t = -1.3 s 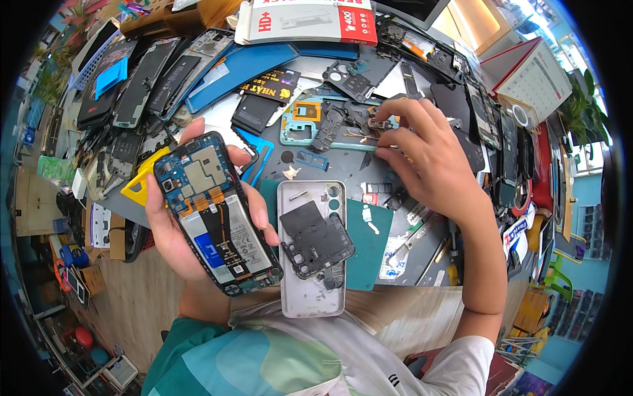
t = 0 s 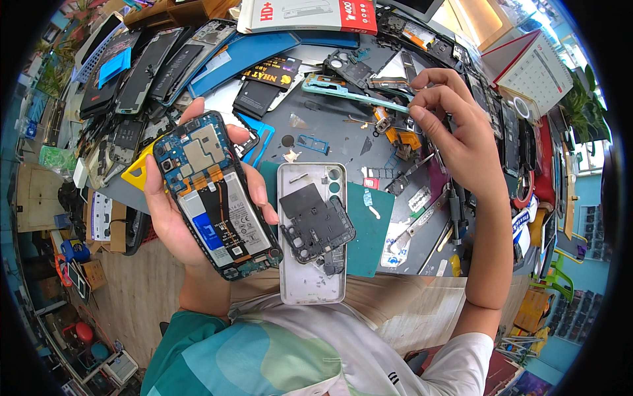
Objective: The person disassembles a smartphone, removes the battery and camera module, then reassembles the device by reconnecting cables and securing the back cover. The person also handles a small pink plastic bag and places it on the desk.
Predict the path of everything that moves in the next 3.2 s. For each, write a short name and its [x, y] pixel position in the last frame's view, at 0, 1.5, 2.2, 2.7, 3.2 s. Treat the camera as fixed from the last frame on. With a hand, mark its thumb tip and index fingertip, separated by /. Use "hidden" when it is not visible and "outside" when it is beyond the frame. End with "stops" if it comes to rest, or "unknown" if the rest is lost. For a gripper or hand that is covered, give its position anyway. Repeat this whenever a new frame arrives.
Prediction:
opened black smartphone: [216, 196] [213, 192] [222, 171] [276, 169] [297, 161]
teal phone midframe: [356, 96] [387, 135] stops
left hand: [146, 154]/[197, 97] [148, 152]/[195, 90] [165, 115]/[237, 69] [217, 109]/[318, 85] [219, 109]/[332, 91]
right hand: [414, 113]/[420, 110] outside [509, 223]/[523, 204] [447, 243]/[462, 233] [334, 245]/[349, 239]

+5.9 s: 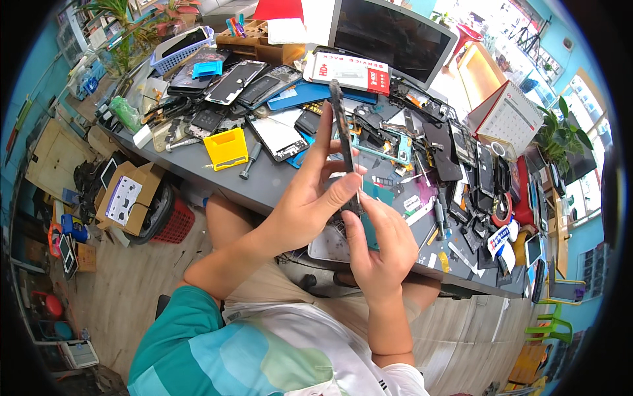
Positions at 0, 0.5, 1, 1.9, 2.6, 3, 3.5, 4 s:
opened black smartphone: [345, 144] [331, 131] [307, 128] [294, 129] [311, 138] [289, 149] stops
thin razor blade: [411, 203] [411, 203] [412, 203] [412, 202] [406, 169] [334, 146] [331, 138] [331, 138]
left hand: [354, 179]/[332, 116] [321, 163]/[316, 118] [295, 152]/[291, 112] [289, 159]/[282, 122] [302, 171]/[296, 127] [286, 180]/[276, 136] [288, 184]/[277, 143] [289, 183]/[277, 146]
right hand: [346, 216]/[366, 193] [362, 205]/[369, 186] [371, 196]/[381, 189] [409, 208]/[425, 201] [399, 179]/[408, 168] [336, 155]/[340, 142] [327, 148]/[332, 137] [329, 148]/[333, 135]

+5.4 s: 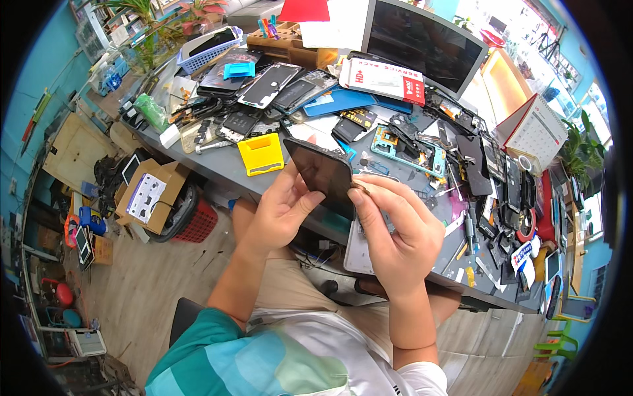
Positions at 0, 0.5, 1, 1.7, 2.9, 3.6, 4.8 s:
thin razor blade: [356, 185] [353, 185] hidden hidden [348, 190] [342, 190] hidden
left hand: [323, 196]/[308, 140] [325, 199]/[281, 125] [326, 176]/[323, 130] [333, 174]/[328, 136] [325, 189]/[327, 150] [323, 191]/[316, 158] [325, 192]/[323, 152]
right hand: [355, 194]/[360, 183] [352, 193]/[360, 182] [353, 193]/[362, 179] [353, 192]/[362, 178] [350, 200]/[354, 187] [347, 203]/[351, 190] [342, 210]/[357, 193]

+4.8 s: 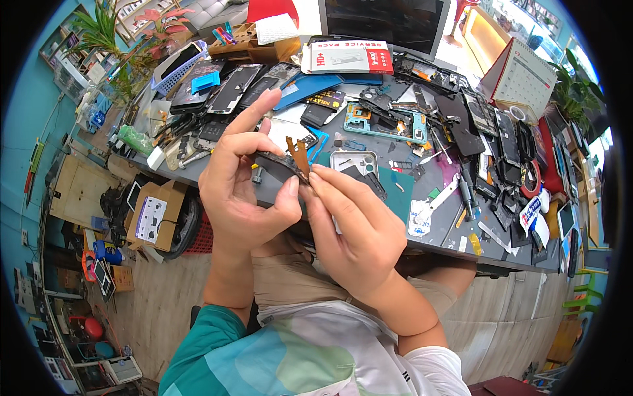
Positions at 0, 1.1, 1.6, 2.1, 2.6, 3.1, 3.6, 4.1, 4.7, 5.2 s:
opened black smartphone: [282, 165] [286, 168] [289, 169] [290, 165] stops
thin razor blade: hidden [311, 187] [315, 186] [316, 184] [317, 183] [323, 178] stops
left hand: [289, 181]/[273, 143] [287, 183]/[276, 146] [288, 189]/[282, 151] [298, 185]/[284, 148] [292, 183]/[284, 145] [300, 169]/[291, 133] [311, 165]/[294, 129] [301, 172]/[295, 132] [305, 178]/[297, 132] [311, 180]/[296, 131]
right hand: [310, 196]/[318, 176] [308, 193]/[322, 194] [310, 194]/[329, 192] [310, 193]/[331, 191] [313, 190]/[330, 190] [319, 182]/[330, 183] [324, 183]/[334, 186] [322, 185]/[336, 185] stops

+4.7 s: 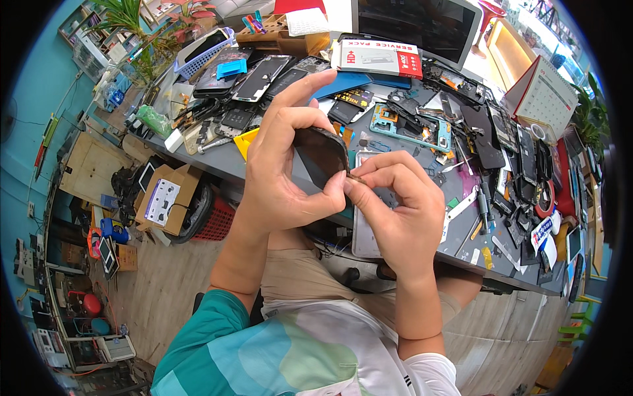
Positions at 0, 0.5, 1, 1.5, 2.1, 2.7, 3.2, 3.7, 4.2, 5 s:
opened black smartphone: [321, 154] [321, 155] [320, 154] [317, 152] [316, 151] [321, 146] [327, 167] [331, 178] [331, 183] [326, 172]
thin razor blade: [353, 176] [351, 176] [351, 176] [348, 175] [344, 179] [346, 182] [339, 186] [369, 178] [409, 179] [454, 181]
left hand: [331, 174]/[329, 127] [336, 177]/[328, 126] [339, 176]/[327, 124] [337, 174]/[322, 125] [319, 167]/[316, 128] [315, 162]/[318, 135] [303, 158]/[313, 143] [306, 140]/[323, 118] [320, 139]/[336, 97] [313, 139]/[332, 99]
right hand: [347, 184]/[363, 184] [344, 185]/[362, 183] [344, 184]/[363, 182] [342, 184]/[361, 182] [340, 186]/[359, 183] [340, 190]/[359, 189] [332, 194]/[350, 192] [383, 174]/[399, 172] [453, 156]/[462, 147] [319, 220]/[323, 183]

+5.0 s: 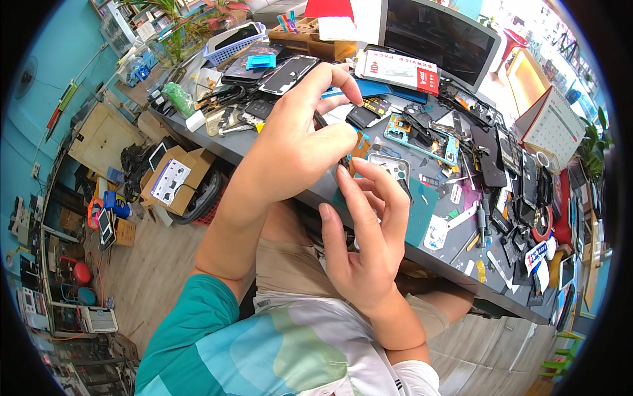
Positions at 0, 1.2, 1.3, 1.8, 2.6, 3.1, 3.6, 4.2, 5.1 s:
opened black smartphone: [343, 160] [324, 151] [329, 152] [327, 152] [339, 146] [328, 139] [318, 144] [319, 146] [336, 161]
left hand: [336, 129]/[357, 98] [303, 115]/[329, 78] [305, 115]/[330, 78] [302, 117]/[326, 77] [315, 141]/[318, 113] [320, 160]/[312, 119] [299, 150]/[295, 114] [306, 169]/[306, 116] [310, 206]/[351, 128]
right hand: [330, 206]/[340, 169] [313, 213]/[342, 172] [315, 209]/[343, 171] [325, 203]/[346, 171] [330, 200]/[361, 165] [325, 192]/[353, 157] [313, 188]/[350, 151] [313, 174]/[361, 138] [328, 201]/[367, 132]

